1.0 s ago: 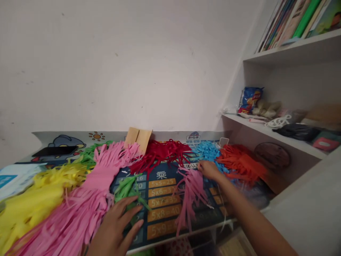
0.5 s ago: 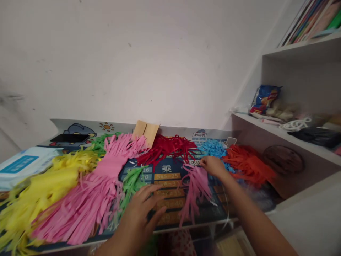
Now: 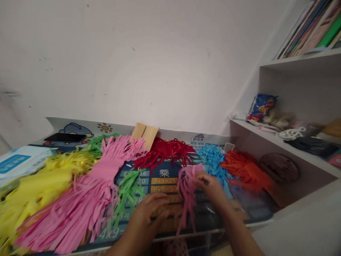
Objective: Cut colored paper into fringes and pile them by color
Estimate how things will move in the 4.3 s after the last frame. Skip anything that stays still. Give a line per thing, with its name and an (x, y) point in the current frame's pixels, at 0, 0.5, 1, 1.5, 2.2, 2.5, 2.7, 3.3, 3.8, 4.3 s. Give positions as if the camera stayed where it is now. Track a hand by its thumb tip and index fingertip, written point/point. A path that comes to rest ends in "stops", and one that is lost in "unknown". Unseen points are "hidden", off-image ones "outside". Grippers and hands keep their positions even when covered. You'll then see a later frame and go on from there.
pink fringed paper sheet: (189, 182) (174, 192) (179, 192) (180, 196) (170, 205) (155, 212) (150, 217) (137, 214) (140, 219) (143, 218)
left hand: (168, 209)/(171, 201) (173, 203)/(173, 203) (176, 209)/(176, 209) (175, 209)/(175, 211) (165, 208)/(169, 206) (149, 212)/(152, 206) (141, 213)/(145, 210) (131, 206)/(130, 211) (136, 209)/(140, 209) (138, 213)/(145, 210)
right hand: (193, 179)/(194, 184) (176, 207)/(177, 212) (181, 202)/(180, 208) (184, 207)/(184, 210) (171, 206)/(169, 209) (154, 204)/(154, 210) (148, 208)/(147, 214) (146, 207)/(137, 212) (144, 209)/(139, 209) (146, 211)/(142, 208)

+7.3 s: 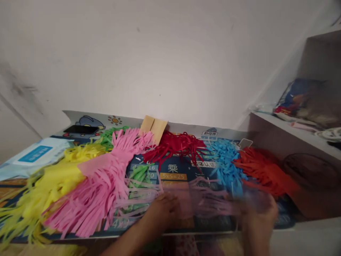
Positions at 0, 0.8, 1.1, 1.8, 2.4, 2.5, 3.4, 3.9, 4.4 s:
pink fringed paper sheet: (181, 199) (176, 194) (177, 197) (179, 199) (178, 197) (178, 196) (183, 195) (182, 192) (178, 196)
left hand: (178, 218)/(181, 214) (175, 213)/(181, 206) (167, 205)/(170, 204) (167, 193)/(174, 203) (169, 192)/(170, 198) (170, 191)/(170, 196) (176, 208)/(173, 205) (173, 198)/(172, 203) (169, 202)/(172, 204)

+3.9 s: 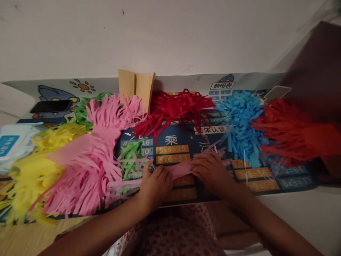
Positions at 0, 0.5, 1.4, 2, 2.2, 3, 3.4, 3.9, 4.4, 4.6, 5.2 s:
pink fringed paper sheet: (180, 169) (176, 173) (172, 177) (175, 176) (174, 175) (172, 172) (175, 172) (172, 172) (169, 172) (171, 173) (172, 173)
left hand: (170, 176)/(170, 180) (167, 179)/(170, 180) (161, 175)/(162, 179) (162, 174)/(164, 176) unknown
right hand: (194, 170)/(192, 172) (181, 181)/(179, 181) (186, 171)/(189, 178) (186, 175)/(186, 175) (184, 179)/(181, 179) (187, 170)/(188, 171) (185, 169)/(186, 170) (178, 173)/(177, 172) (175, 172)/(175, 173) (182, 172)/(182, 174) (181, 171)/(179, 172)

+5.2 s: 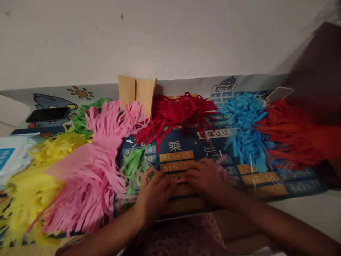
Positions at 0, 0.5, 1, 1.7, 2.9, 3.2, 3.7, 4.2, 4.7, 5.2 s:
pink fringed paper sheet: (178, 181) (177, 202) (183, 219) (169, 198) (167, 198) (166, 205) (168, 215) (168, 211) (172, 203) (170, 207)
left hand: (167, 183)/(175, 183) (172, 203)/(182, 204) (176, 212)/(184, 210) (163, 185)/(168, 190) (174, 194)/(174, 202) (175, 190)/(174, 197) (175, 190)/(175, 193) (176, 192)/(178, 195) (174, 187)/(179, 190) (176, 191)/(179, 193)
right hand: (187, 179)/(186, 179) (184, 202)/(185, 205) (181, 210)/(185, 207) (220, 153)/(216, 152) (210, 140)/(210, 141) (214, 149)/(212, 148) (186, 182)/(181, 183) (186, 183)/(181, 185) (189, 182)/(188, 185) (183, 185)/(182, 186)

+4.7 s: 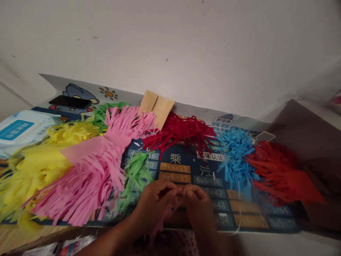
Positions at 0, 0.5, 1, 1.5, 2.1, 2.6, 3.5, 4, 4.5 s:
pink fringed paper sheet: (170, 207) (169, 210) (168, 206) (174, 200) (173, 209) (170, 210) (189, 209) (184, 216) hidden
thin white ribbon tie: (240, 208) (240, 208) (240, 208) (240, 208) (240, 208) (240, 208) (240, 208) (240, 203) (189, 197)
left hand: (176, 191)/(179, 195) (177, 195)/(179, 198) (178, 195)/(180, 200) (176, 196)/(178, 196) (186, 215)/(184, 214) (179, 211)/(183, 212) (191, 208)/(194, 213) (192, 211)/(189, 211) unknown
right hand: (188, 191)/(186, 194) (183, 193)/(181, 194) (183, 196)/(181, 197) (184, 196)/(183, 195) (182, 208)/(184, 214) (185, 208)/(186, 214) (193, 209)/(193, 214) (244, 190)/(243, 195) (197, 205)/(193, 211)

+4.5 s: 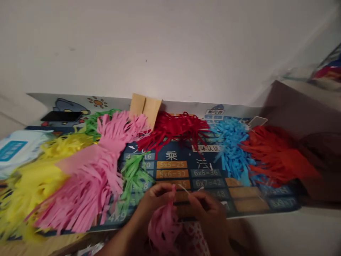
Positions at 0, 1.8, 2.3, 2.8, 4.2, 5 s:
yellow fringed paper sheet: (38, 173) (4, 188) outside (118, 155) (184, 190) (171, 179)

